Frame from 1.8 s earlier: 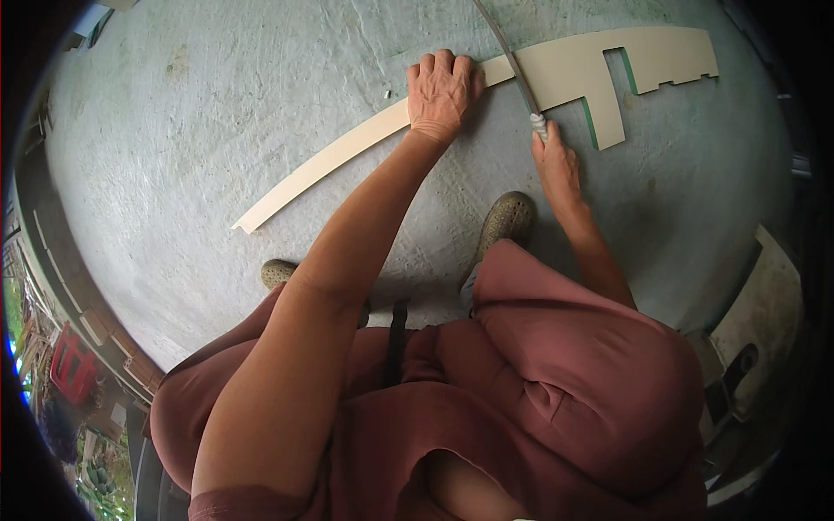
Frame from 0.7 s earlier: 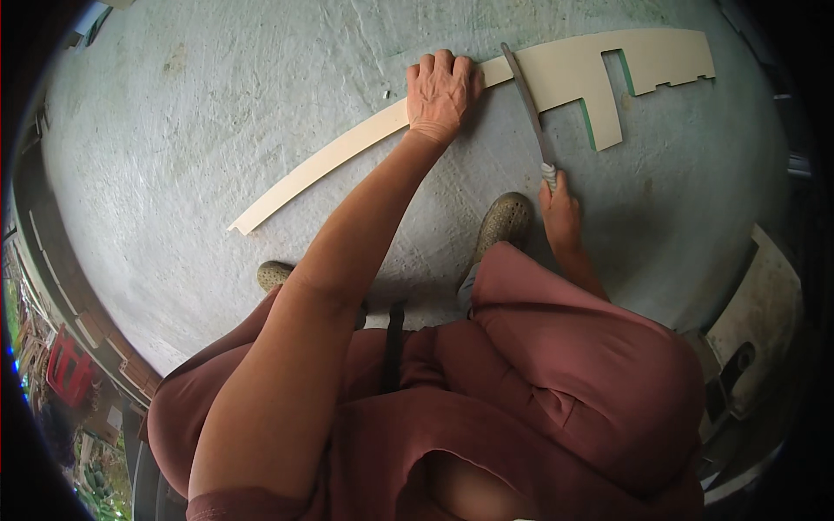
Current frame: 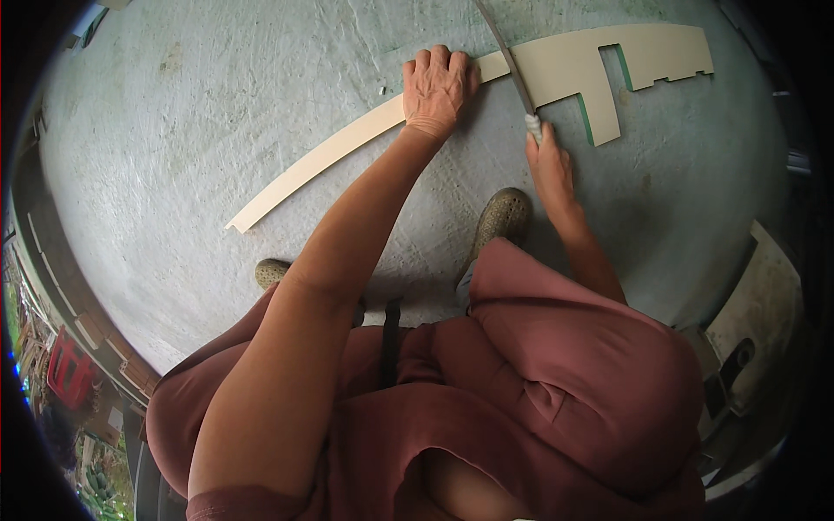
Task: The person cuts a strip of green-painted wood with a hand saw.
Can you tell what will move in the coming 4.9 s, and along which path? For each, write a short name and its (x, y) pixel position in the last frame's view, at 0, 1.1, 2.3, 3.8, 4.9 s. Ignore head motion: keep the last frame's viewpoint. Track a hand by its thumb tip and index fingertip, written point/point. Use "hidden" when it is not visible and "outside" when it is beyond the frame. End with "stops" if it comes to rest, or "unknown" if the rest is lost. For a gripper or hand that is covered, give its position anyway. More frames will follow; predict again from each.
hand saw with white-wrapped handle: (519, 83) (524, 102) (537, 123) (529, 113) (518, 86)
right hand: (527, 137)/(538, 128) (532, 157)/(544, 149) (544, 174)/(553, 168) (534, 165)/(544, 158) (531, 144)/(540, 140)

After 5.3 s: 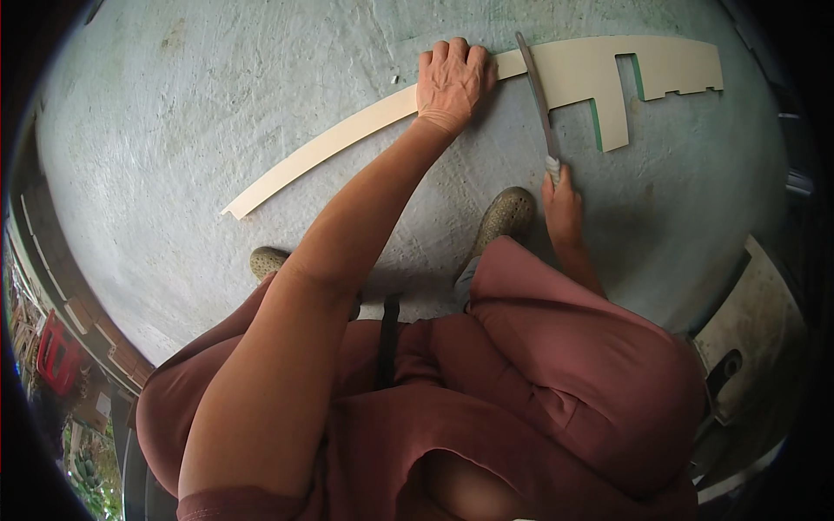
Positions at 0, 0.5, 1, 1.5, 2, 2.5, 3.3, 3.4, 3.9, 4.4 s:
hand saw with white-wrapped handle: (545, 122) (546, 122) (548, 132) (544, 122) (543, 116) (544, 121) (537, 108) (548, 134) (547, 130) (542, 118)

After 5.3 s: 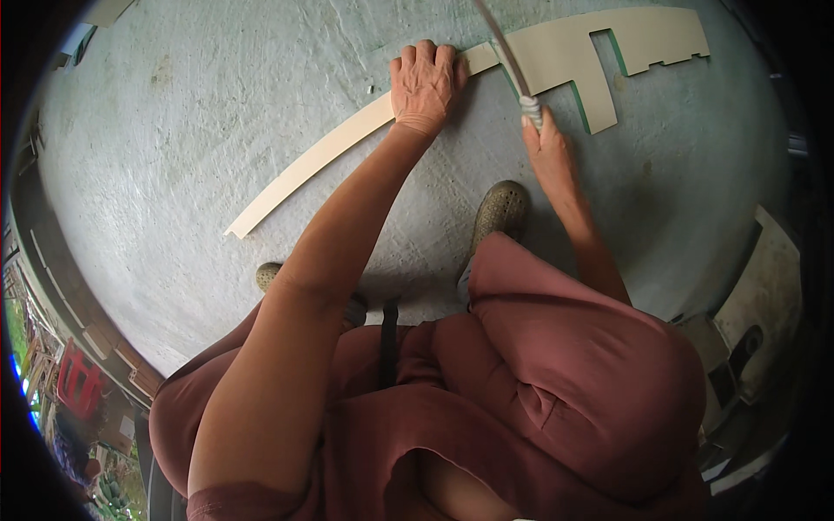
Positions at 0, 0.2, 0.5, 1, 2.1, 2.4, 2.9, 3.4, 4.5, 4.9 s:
hand saw with white-wrapped handle: (515, 69) (522, 63) (511, 76) (513, 81) (504, 68) (530, 106) (528, 102) (525, 98) (503, 68) (513, 82)
right hand: (523, 118)/(532, 114) (530, 116)/(537, 113) (523, 126)/(532, 126) (526, 136)/(536, 130) (519, 122)/(529, 115) (542, 157)/(551, 152) unknown

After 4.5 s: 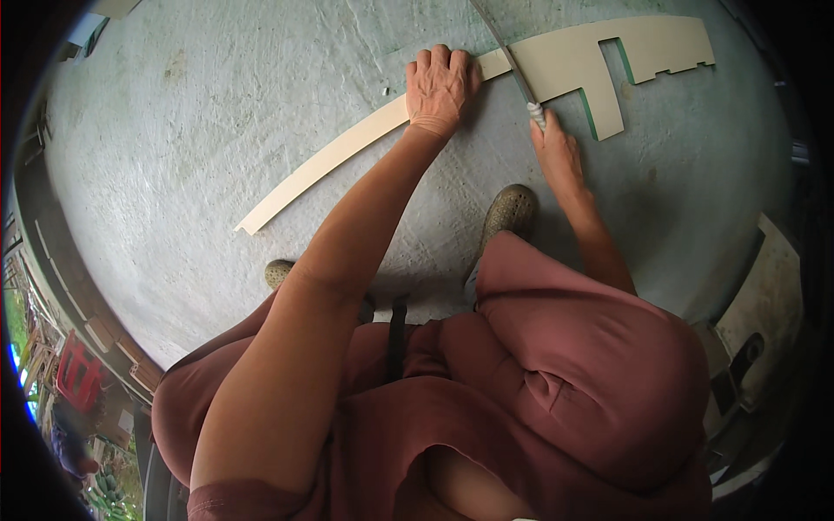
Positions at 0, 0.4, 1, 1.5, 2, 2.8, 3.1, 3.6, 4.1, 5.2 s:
hand saw with white-wrapped handle: (519, 74) (528, 89) (522, 80) (524, 83) (526, 89) (524, 81) (543, 115) (543, 115) (542, 115) (521, 81)
right hand: (534, 130)/(544, 124) (541, 146)/(552, 141) (535, 137)/(545, 132) (537, 141)/(546, 133) (541, 145)/(550, 143) (541, 142)/(551, 135) (553, 168)/(562, 158) (552, 167)/(562, 163) (553, 167)/(561, 160) (535, 137)/(544, 130)

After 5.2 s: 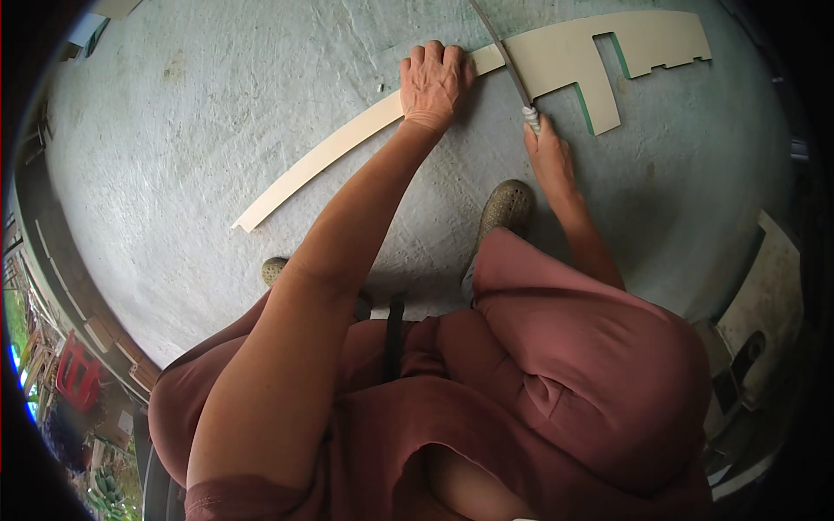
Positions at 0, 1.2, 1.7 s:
hand saw with white-wrapped handle: (515, 77) (534, 107) (530, 101)
right hand: (530, 133)/(539, 125) (545, 157)/(554, 151) (542, 153)/(551, 148)

